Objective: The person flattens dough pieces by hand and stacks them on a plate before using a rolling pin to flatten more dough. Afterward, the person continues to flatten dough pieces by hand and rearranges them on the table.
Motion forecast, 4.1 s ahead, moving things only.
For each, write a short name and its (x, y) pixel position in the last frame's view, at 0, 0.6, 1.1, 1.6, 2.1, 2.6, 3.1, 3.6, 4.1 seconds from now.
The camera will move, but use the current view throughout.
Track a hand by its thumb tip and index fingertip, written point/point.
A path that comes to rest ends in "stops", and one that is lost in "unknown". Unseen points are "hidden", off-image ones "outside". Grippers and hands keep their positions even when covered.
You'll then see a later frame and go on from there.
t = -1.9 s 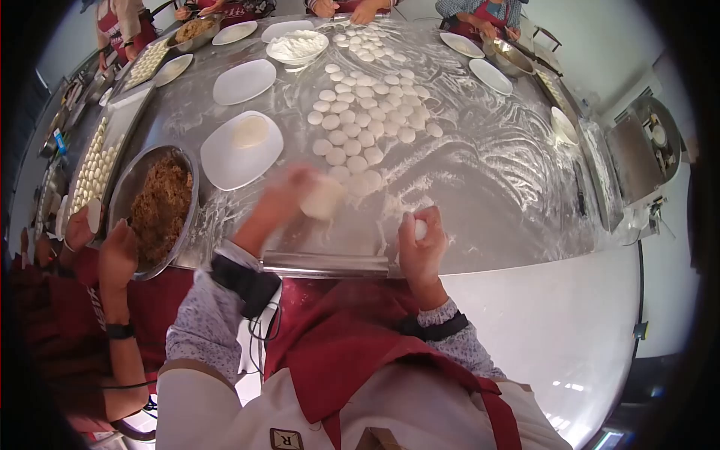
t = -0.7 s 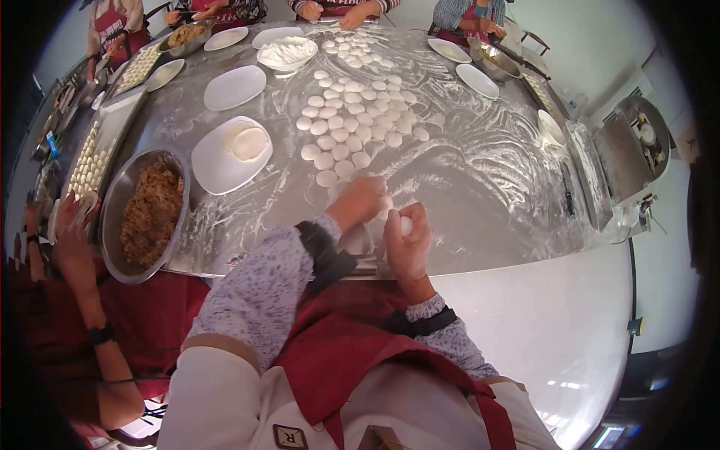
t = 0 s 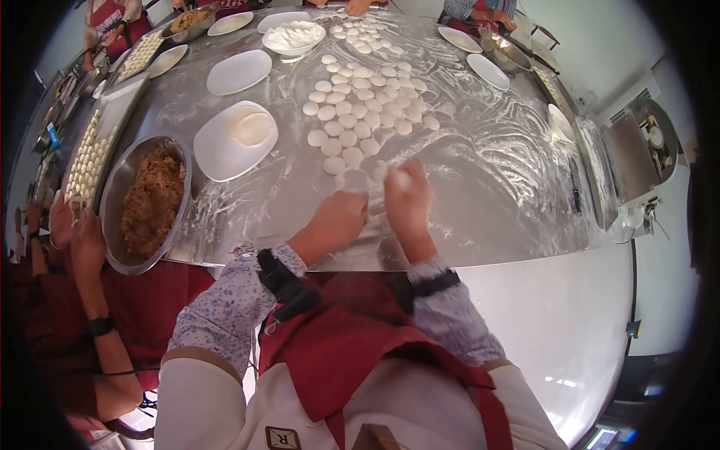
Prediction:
metal rolling pin with white handle: (351, 241) (357, 221) (357, 229) (337, 245) (337, 248) (337, 249) (338, 244) stops
left hand: (365, 213)/(359, 213) (363, 194)/(359, 190) (365, 200)/(360, 195) (360, 211)/(357, 207) stops
right hand: (391, 171)/(398, 174) (376, 146)/(385, 147) (383, 154)/(392, 156) (392, 171)/(401, 174) (395, 177)/(403, 179) (398, 190)/(408, 192) (396, 182)/(404, 183) stops

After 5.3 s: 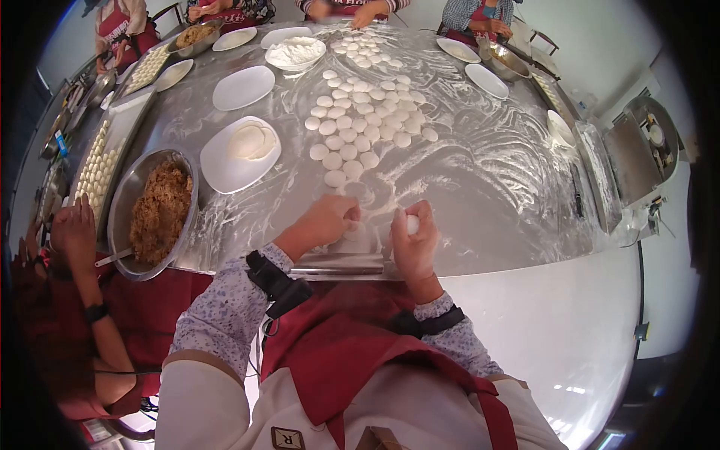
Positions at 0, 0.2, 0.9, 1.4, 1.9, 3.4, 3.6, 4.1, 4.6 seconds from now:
metal rolling pin with white handle: (335, 264) (332, 266) (351, 234) (354, 238) (355, 239) (335, 254) stops
left hand: (354, 225)/(353, 216) (355, 232)/(353, 227) (359, 209)/(353, 209) (360, 212)/(353, 209) (359, 213)/(356, 206) (350, 218)/(349, 215) stops
right hand: (397, 213)/(404, 216) (394, 215)/(402, 219) (377, 164)/(385, 165) (380, 167)/(387, 169) (378, 164)/(385, 164) (394, 195)/(402, 197) stops

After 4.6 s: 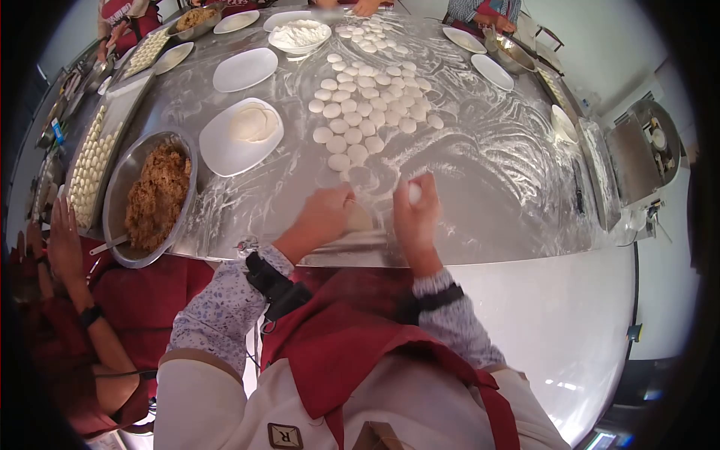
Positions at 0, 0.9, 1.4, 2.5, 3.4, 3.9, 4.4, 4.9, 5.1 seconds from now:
round white dough piece: (359, 218) (250, 135) stops
round white dough piece: (339, 162) (340, 161) (358, 224) (358, 230) (354, 230) (359, 227) (368, 220) (359, 223) (360, 226)
left hand: (352, 204)/(349, 200) (339, 161)/(346, 156) (361, 225)/(360, 215) (350, 218)/(346, 212) (356, 213)/(351, 209) (356, 213)/(354, 208) (358, 208)/(357, 205) (358, 207)/(357, 204) (349, 211)/(350, 209)
right hand: (402, 184)/(410, 186) (404, 197)/(411, 200) (408, 204)/(415, 207) (405, 198)/(411, 200) (406, 203)/(413, 206) (406, 201)/(414, 203) (399, 180)/(407, 182) (407, 195)/(412, 198) (406, 193)/(412, 196)

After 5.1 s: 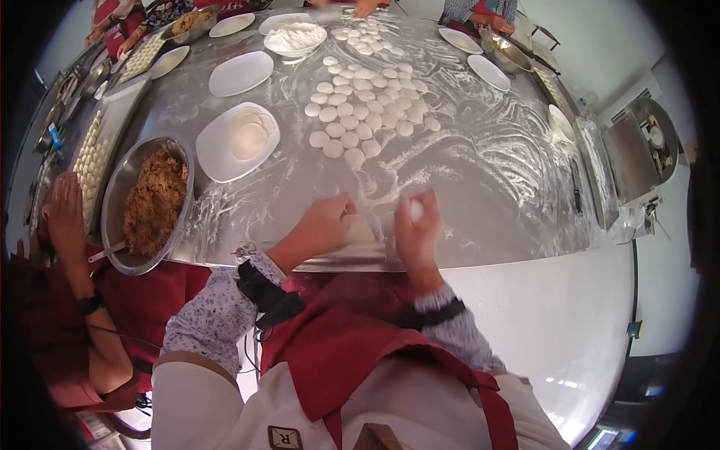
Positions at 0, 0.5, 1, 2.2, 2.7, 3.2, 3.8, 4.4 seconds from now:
metal rolling pin with white handle: (335, 254) (337, 253) (335, 261) (328, 257) (348, 254) (335, 260) (344, 243) (359, 227)
round white dough piece: (358, 231) (355, 232) (352, 235) (330, 193) (252, 126) stops
round white dough piece: (354, 157) (354, 157) (354, 157) (354, 157) (351, 142) (352, 224) hidden hidden
left hand: (346, 216)/(347, 214) (349, 216)/(347, 213) (347, 218)/(344, 216) (318, 176)/(317, 172) (353, 164)/(365, 154) (356, 221)/(358, 215) (357, 217)/(354, 215) (363, 205)/(359, 200)
right hand: (403, 198)/(409, 200) (401, 197)/(411, 199) (404, 211)/(411, 214) (404, 199)/(409, 206) (400, 199)/(408, 202) (402, 208)/(409, 210) (396, 182)/(403, 184) (381, 150)/(388, 152)

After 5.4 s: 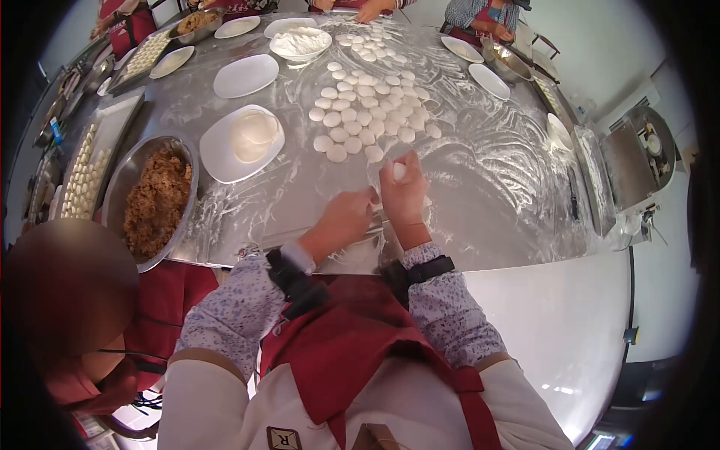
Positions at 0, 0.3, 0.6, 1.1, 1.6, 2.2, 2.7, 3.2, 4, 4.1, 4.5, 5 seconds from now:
metal rolling pin with white handle: (360, 235) (339, 255) (346, 247) (347, 246) (345, 248) (335, 265) (339, 257) (337, 261) (355, 240) (359, 232) stops
round white dough piece: hidden (364, 236) (370, 225) (370, 227) (368, 226) (356, 234) (252, 139) stops
round white dough piece: (336, 153) (336, 153) (336, 153) (336, 153) (336, 153) (336, 153) (341, 150) (344, 229) hidden hidden hidden hidden
left hand: (368, 210)/(368, 204) (353, 226)/(354, 223) (365, 216)/(363, 212) (360, 214)/(359, 211) (361, 214)/(360, 211) (351, 223)/(351, 217) (340, 163)/(345, 150) (348, 221)/(346, 214) (358, 213)/(355, 210) (368, 203)/(364, 200) (365, 215)/(360, 207) (370, 207)/(366, 203)
right hand: (393, 167)/(400, 171) (405, 200)/(410, 204) (401, 185)/(409, 188) (401, 190)/(409, 191) (400, 191)/(409, 193) (407, 211)/(413, 217) (404, 203)/(411, 207) (405, 208)/(413, 210) (390, 171)/(398, 172) (385, 163)/(394, 165) stops

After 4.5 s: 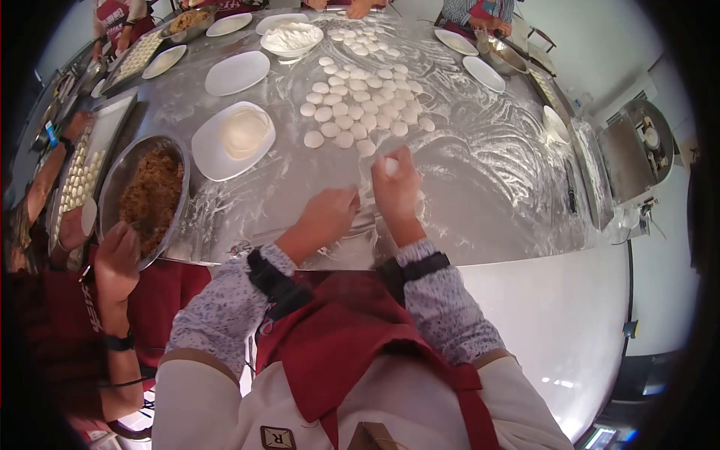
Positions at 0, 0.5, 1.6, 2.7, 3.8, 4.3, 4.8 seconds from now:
metal rolling pin with white handle: (349, 231) (353, 227) (343, 236) (329, 258) (323, 255) (328, 258) (335, 242)
round white dough piece: hidden hidden (362, 215) (350, 227) (221, 124) stops
round white dough piece: (314, 139) (314, 139) (314, 139) (314, 139) (312, 136) (348, 226) (359, 219)
left hand: (357, 208)/(352, 201) (362, 200)/(357, 197) (351, 209)/(353, 204) (344, 213)/(343, 210) (316, 143)/(316, 130) (345, 219)/(344, 208) (359, 215)/(355, 211)
right hand: (379, 157)/(389, 158) (377, 154)/(387, 156) (386, 170)/(395, 173) (395, 199)/(404, 201) (397, 200)/(403, 205) (396, 207)/(405, 212) (388, 175)/(397, 178)

